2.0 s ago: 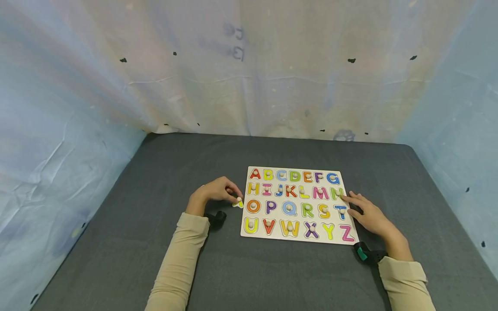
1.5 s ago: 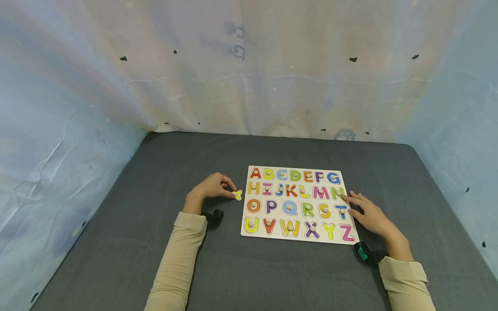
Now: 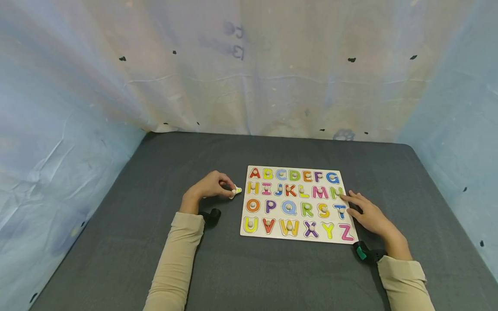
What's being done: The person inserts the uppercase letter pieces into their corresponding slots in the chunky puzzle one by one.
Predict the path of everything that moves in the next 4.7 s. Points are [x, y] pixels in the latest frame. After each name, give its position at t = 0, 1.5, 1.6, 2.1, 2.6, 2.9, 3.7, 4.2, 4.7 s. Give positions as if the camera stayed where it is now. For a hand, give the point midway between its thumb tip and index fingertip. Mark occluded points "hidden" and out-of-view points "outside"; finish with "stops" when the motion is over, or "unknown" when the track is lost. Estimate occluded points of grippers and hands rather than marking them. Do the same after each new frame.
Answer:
yellow letter Y puzzle piece: [236, 192] [287, 201] [293, 204] [313, 213] [329, 226] [331, 230] stops
left hand: [231, 194] [286, 203] [291, 206] [311, 215] [326, 225] [331, 230] [327, 236] [328, 233] [308, 210]

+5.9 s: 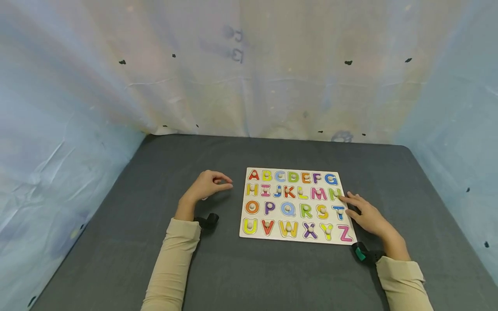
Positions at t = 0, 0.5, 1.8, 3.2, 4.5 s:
pink letter Z puzzle piece: [202, 193] [202, 193] [206, 191] [223, 187] [264, 193]
left hand: [228, 185] [208, 186] [201, 193] [218, 188] [258, 197]

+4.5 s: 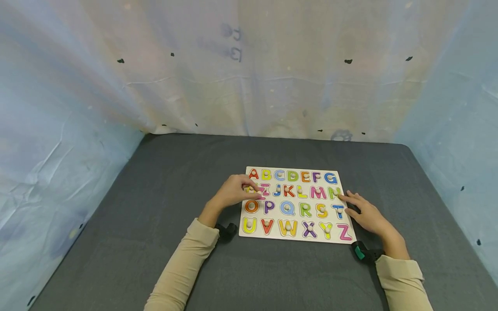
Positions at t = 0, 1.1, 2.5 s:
pink letter Z puzzle piece: [263, 193] [305, 207] [345, 231]
left hand: [257, 196] [303, 208] [344, 232]

